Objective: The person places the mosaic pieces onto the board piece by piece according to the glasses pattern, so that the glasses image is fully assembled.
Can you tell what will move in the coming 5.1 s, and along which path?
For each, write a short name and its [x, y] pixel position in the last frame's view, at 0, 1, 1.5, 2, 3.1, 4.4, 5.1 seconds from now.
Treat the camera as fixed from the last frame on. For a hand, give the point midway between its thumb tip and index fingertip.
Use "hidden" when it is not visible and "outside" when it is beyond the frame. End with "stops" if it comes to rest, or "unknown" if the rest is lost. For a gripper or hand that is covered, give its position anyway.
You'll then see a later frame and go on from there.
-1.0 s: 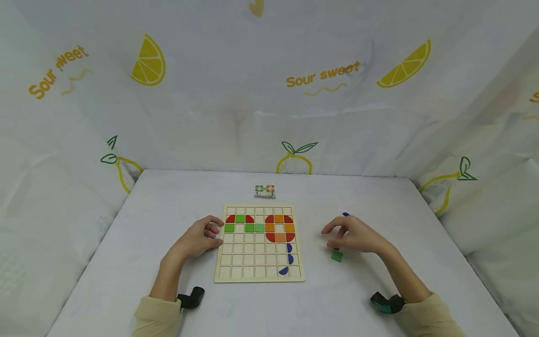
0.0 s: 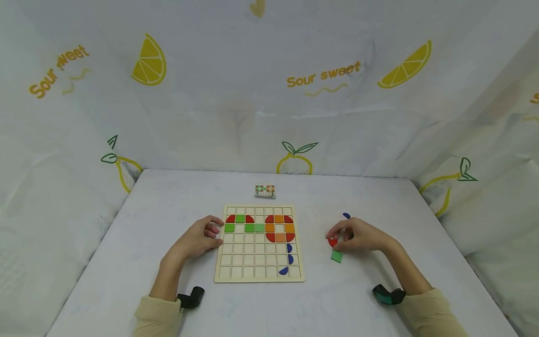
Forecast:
red quarter-circle tile: [333, 242] [332, 242] [332, 242] [332, 244] [316, 239] [238, 232] [230, 236]
right hand: [338, 246] [339, 245] [339, 245] [338, 245] [325, 241] [244, 233] [233, 237]

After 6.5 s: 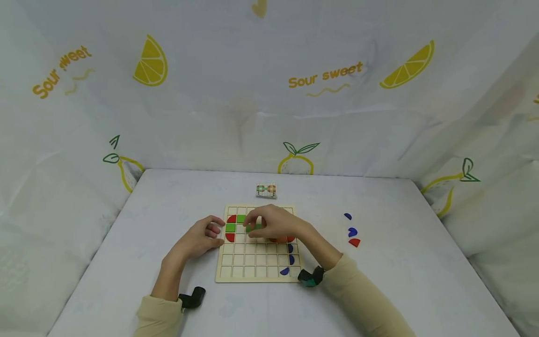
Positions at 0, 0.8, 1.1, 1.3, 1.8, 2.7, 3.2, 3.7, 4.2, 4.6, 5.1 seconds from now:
green square tile: [337, 260] [337, 260] [337, 260] [337, 260] [337, 261] [327, 253] [300, 238] [271, 232] [248, 233] [240, 236] [239, 238]
right hand: [253, 233] [307, 243] [324, 252] [335, 259] [339, 264] [331, 256] [305, 241] [274, 236] [251, 237] [243, 239] [244, 241]

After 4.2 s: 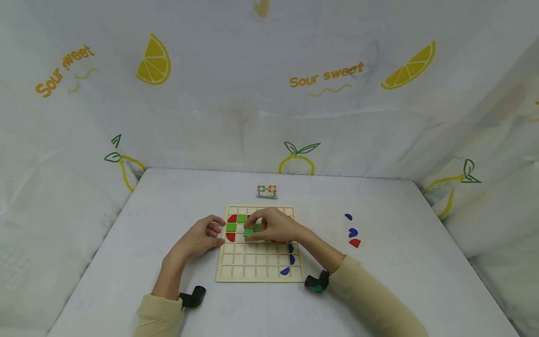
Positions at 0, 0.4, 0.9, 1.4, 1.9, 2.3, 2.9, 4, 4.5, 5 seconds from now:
red quarter-circle tile: [355, 243] [355, 243] [355, 243] [355, 243] [355, 243] hidden hidden [356, 243] [352, 242] [329, 236]
right hand: [252, 236] [243, 239] [244, 240] [252, 239] [275, 237] [307, 236] [345, 248] [363, 247] [359, 246] [334, 241]

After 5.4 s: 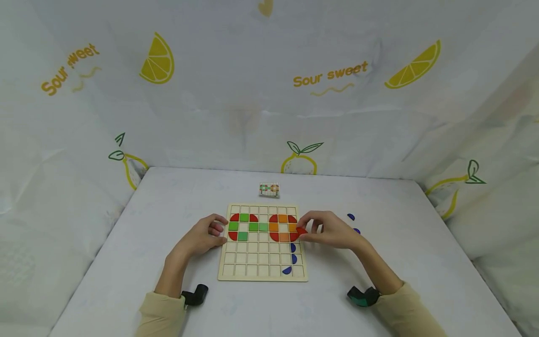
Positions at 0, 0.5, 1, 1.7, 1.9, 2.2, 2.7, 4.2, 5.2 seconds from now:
red quarter-circle tile: [302, 231] [272, 224] [261, 224] [257, 226] [253, 231] [252, 234] stops
right hand: [305, 235] [275, 229] [265, 227] [260, 228] [259, 231] [258, 233] [259, 239] [282, 227] [341, 217]

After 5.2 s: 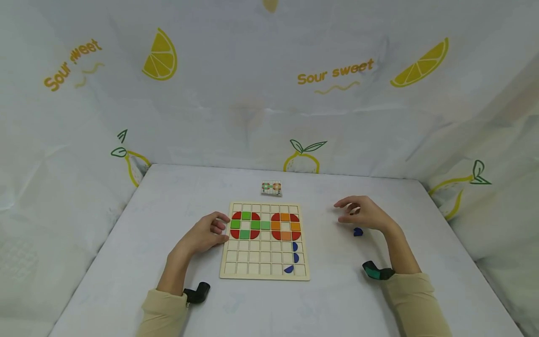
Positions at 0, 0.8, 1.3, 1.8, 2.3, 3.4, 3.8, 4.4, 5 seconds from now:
blue semicircle tile: hidden [352, 216] [352, 216] [347, 214] [318, 216] [239, 243] [234, 245] stops
right hand: [344, 216] [359, 219] [360, 219] [353, 217] [324, 218] [244, 245] [238, 247] stops

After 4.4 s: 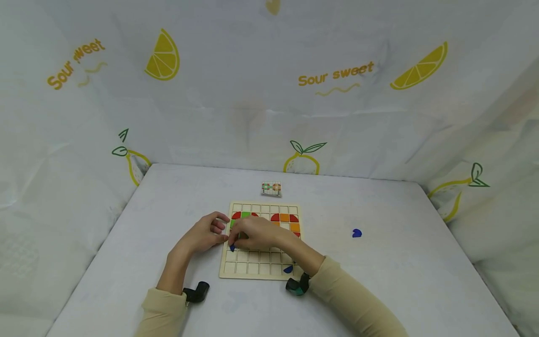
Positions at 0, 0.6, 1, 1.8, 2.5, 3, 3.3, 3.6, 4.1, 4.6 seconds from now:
right hand: [238, 246] [237, 248] [237, 247] [240, 243] [258, 236] [293, 228] [321, 227] [338, 231] [360, 236] [366, 235]

